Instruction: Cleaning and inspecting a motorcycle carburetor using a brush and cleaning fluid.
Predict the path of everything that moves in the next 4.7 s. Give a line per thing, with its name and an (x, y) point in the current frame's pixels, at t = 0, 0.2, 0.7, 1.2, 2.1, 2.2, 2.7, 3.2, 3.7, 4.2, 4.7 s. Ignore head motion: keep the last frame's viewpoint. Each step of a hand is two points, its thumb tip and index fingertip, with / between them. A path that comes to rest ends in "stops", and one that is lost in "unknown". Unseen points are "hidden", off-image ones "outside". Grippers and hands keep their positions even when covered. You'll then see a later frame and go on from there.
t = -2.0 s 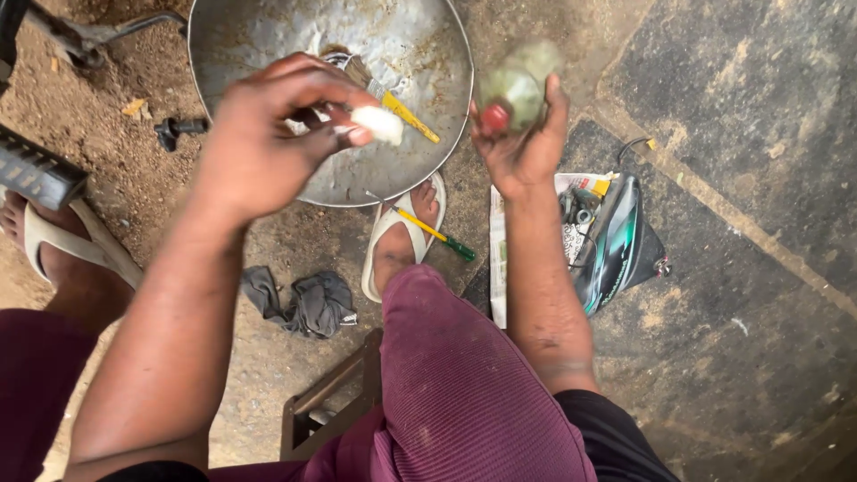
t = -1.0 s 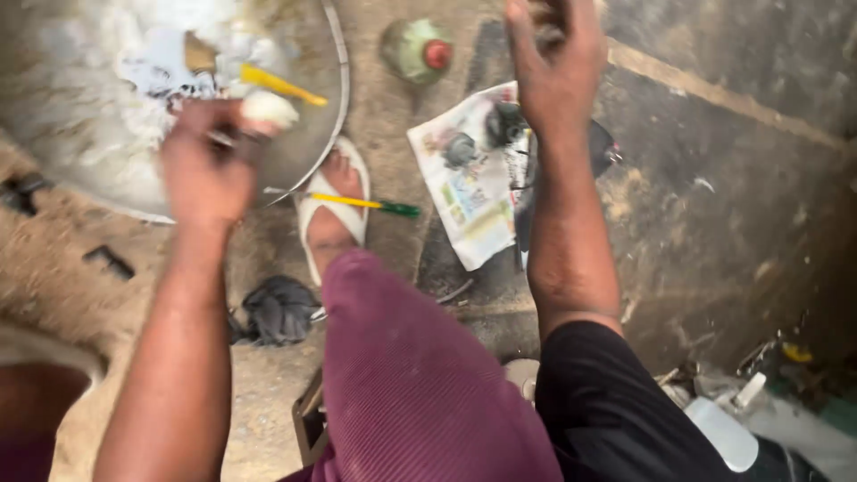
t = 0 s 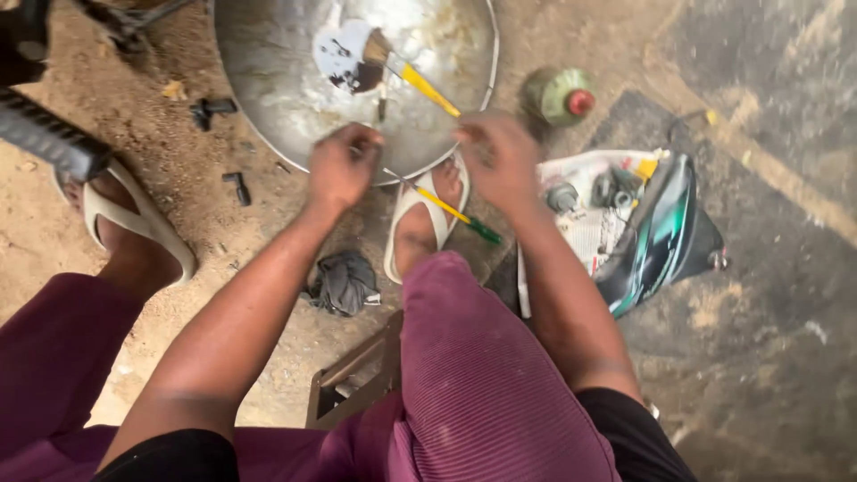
yellow-handled paintbrush: (412, 76) (412, 76) (412, 76) (412, 76) (412, 76) (412, 76) (412, 76) (356, 17) (295, 23) stops
small cream-tipped cleaning stick: (382, 104) (382, 104) (378, 104) (375, 104) (370, 99) (370, 99) (375, 100) hidden hidden hidden (361, 92)
left hand: (376, 149)/(380, 140) (307, 119)/(303, 106) (319, 85)/(309, 84) (334, 96)/(326, 95) (306, 62)/(305, 63) (267, 48)/(287, 54) (312, 75)/(305, 80) (205, 66)/(243, 67) (290, 71)/(294, 70) (327, 70)/(326, 57) (320, 84)/(313, 81)
right hand: (459, 136)/(465, 122) (384, 105)/(376, 73) (370, 118)/(339, 97) (370, 107)/(367, 98) (371, 104)/(367, 94) (371, 103)/(368, 93) (374, 99)/(371, 91) (342, 49)/(344, 45) (348, 73)/(347, 66) (356, 101)/(354, 94) (373, 96)/(371, 89)

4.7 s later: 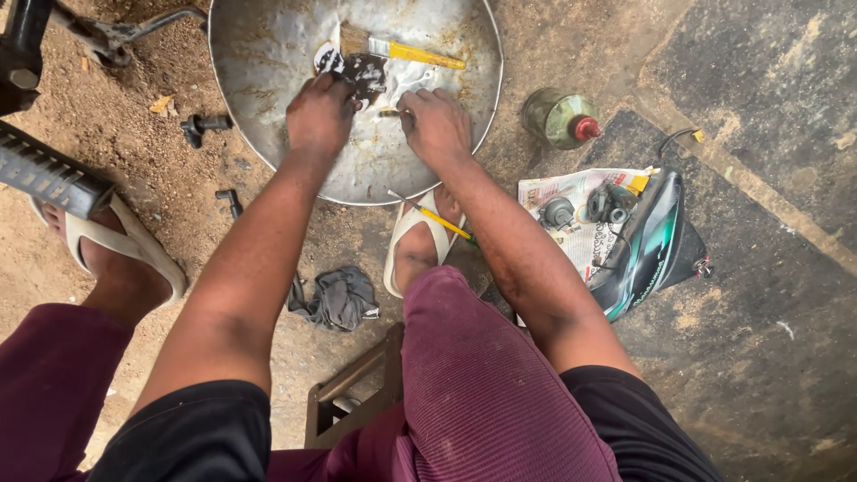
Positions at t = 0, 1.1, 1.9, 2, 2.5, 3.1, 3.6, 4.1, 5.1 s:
green squeeze bottle with red nozzle: (561, 118) (561, 118) (561, 118) (561, 118) (550, 65) (497, 43) (501, 49) (545, 112) (564, 128)
small cream-tipped cleaning stick: (392, 112) (400, 105) (409, 78) stops
bunch of small metal pins and screws: hidden hidden (363, 110) (368, 106) (381, 103) (383, 98) (383, 96) hidden hidden
left hand: (352, 102)/(345, 99) (346, 98)/(350, 93) (339, 93)/(365, 94) (348, 99)/(375, 88) (380, 113)/(390, 81) (378, 110)/(393, 77) (372, 99)/(388, 76) (345, 85)/(358, 88) (494, 200)/(508, 197)
right hand: (406, 117)/(404, 110) (413, 110)/(412, 101) (538, 62)/(554, 45) (543, 91)/(583, 100) (579, 63)/(550, 43) (460, 82)/(571, 19) (465, 91)/(577, 44) (572, 108)/(551, 95) (754, 203)/(766, 191)

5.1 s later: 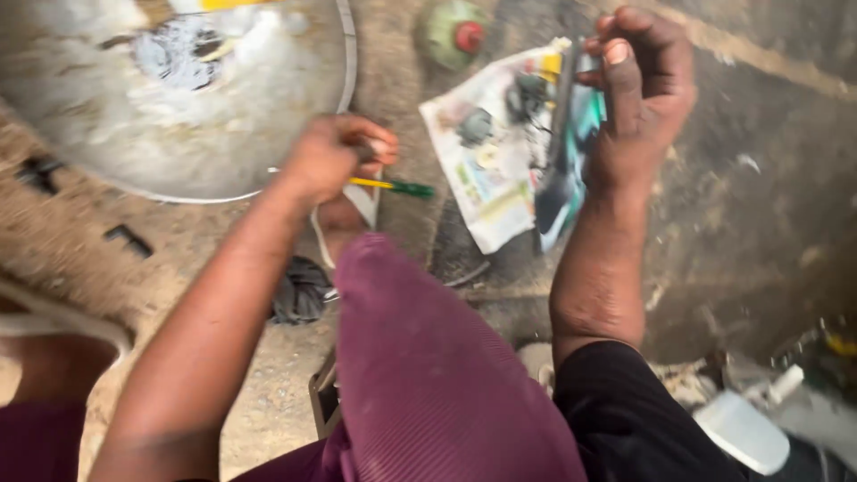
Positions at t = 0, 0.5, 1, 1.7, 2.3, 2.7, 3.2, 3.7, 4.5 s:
small cream-tipped cleaning stick: (214, 51) (214, 51) (214, 51) (202, 70) (192, 84) (190, 74) (186, 66) (177, 73) (198, 90)
left hand: (376, 152)/(389, 143) (535, 134)/(526, 150) (552, 127)/(536, 138) (290, 93)/(293, 95) (117, 81)/(102, 62) (145, 99)/(111, 61) (156, 82)/(134, 61) (187, 90)/(179, 73) (182, 102)/(176, 82)
right hand: (611, 45)/(623, 24) (683, 144)/(671, 126) (672, 137)/(663, 122) (486, 105)/(487, 94) (218, 86)/(206, 74) (212, 77)/(207, 70) (204, 78)/(204, 68) (201, 94)/(198, 92) (218, 96)/(212, 92)

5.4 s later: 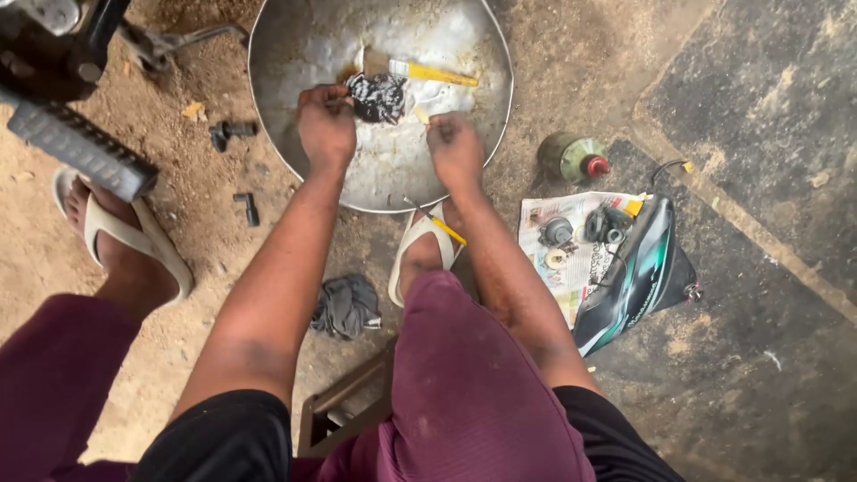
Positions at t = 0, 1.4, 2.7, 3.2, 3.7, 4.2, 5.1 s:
green squeeze bottle with red nozzle: (573, 158) (573, 158) (573, 158) (573, 158) (573, 159) (553, 70) (488, 48)
small cream-tipped cleaning stick: (422, 116) (412, 98) (395, 100) hidden hidden hidden hidden
small brass carburetor jet: (348, 100) hidden hidden (377, 104) (390, 116) (406, 130) hidden
left hand: (348, 101)/(342, 93) (401, 115)/(403, 98) (372, 106)/(390, 101) (367, 104)/(366, 87) (360, 118)/(364, 112) (405, 138)/(400, 112) (399, 121)/(380, 70)
right hand: (431, 131)/(434, 126) (421, 125)/(421, 117) (414, 135)/(413, 129) (431, 137)/(436, 117) (568, 140)/(597, 159) (576, 65)/(534, 48) (459, 102)/(577, 11)

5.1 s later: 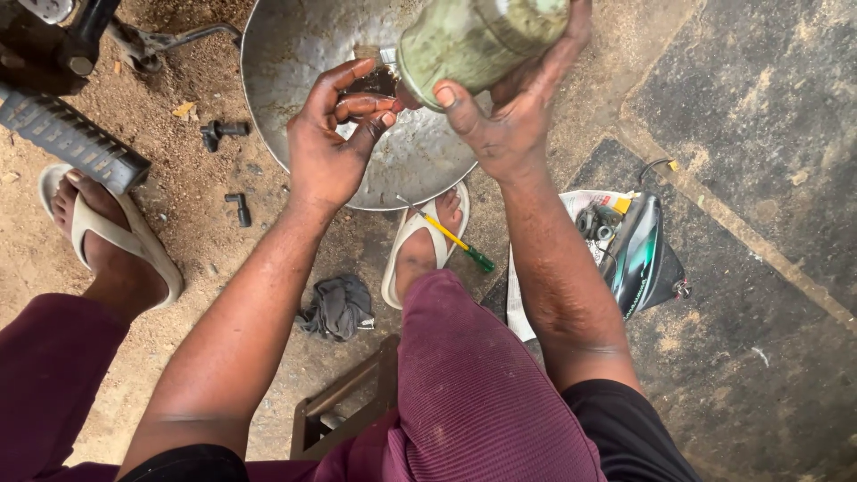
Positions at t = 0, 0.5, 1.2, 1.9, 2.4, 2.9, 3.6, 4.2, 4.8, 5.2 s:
green squeeze bottle with red nozzle: (479, 40) (457, 49) (523, 43) (516, 42) (518, 44) (538, 42) (500, 23) stops
small brass carburetor jet: hidden hidden (384, 94) (396, 100) (411, 105) (404, 92) (400, 94) stops
left hand: (388, 117)/(367, 63) (389, 116)/(362, 54) (368, 106)/(342, 54) (382, 107)/(378, 80) (390, 114)/(391, 87) (383, 101)/(384, 83) (387, 97)/(387, 73) (384, 98)/(379, 69) stops
right hand: (451, 98)/(574, 4) (406, 120)/outside (526, 77)/(587, 29) (515, 75)/(585, 29) (514, 78)/(584, 32) (542, 76)/(605, 31) (482, 54)/outside (482, 51)/outside stops

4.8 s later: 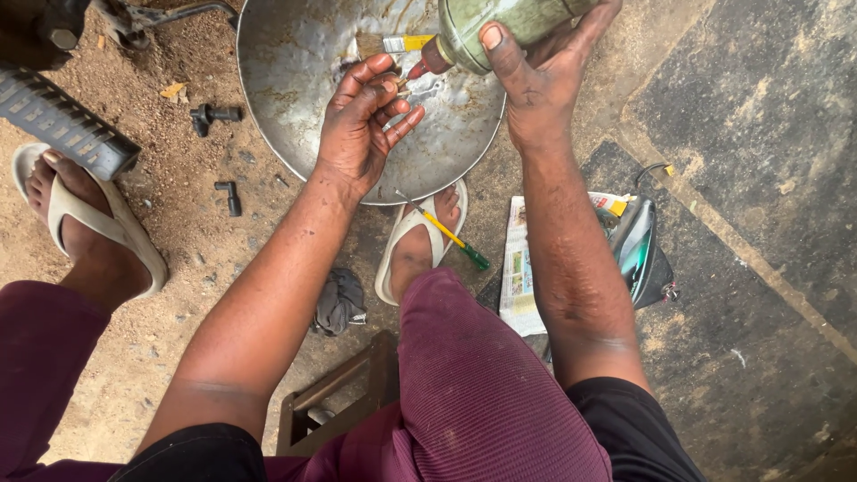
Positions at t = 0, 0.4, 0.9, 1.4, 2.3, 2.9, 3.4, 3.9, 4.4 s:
green squeeze bottle with red nozzle: (503, 21) (502, 22) (484, 21) (437, 18) (535, 75) (547, 141) (588, 154) stops
small brass carburetor jet: (400, 83) (401, 83) (395, 82) (383, 69) (398, 87) (319, 106) (372, 97) hidden hidden
left hand: (389, 90)/(387, 63) (388, 89)/(385, 60) (381, 85)/(380, 60) (369, 70)/(370, 51) (381, 79)/(389, 58) (331, 106)/(330, 84) (376, 97)/(387, 86) (549, 261)/(551, 253) (431, 156)/(430, 149)
right hand: (489, 48)/outside (491, 44)/outside (473, 31)/outside (453, 3)/outside (577, 78)/(533, 56) (543, 165)/(578, 124) (635, 174)/(665, 160) (699, 294)/(716, 288) (645, 223)/(653, 216)

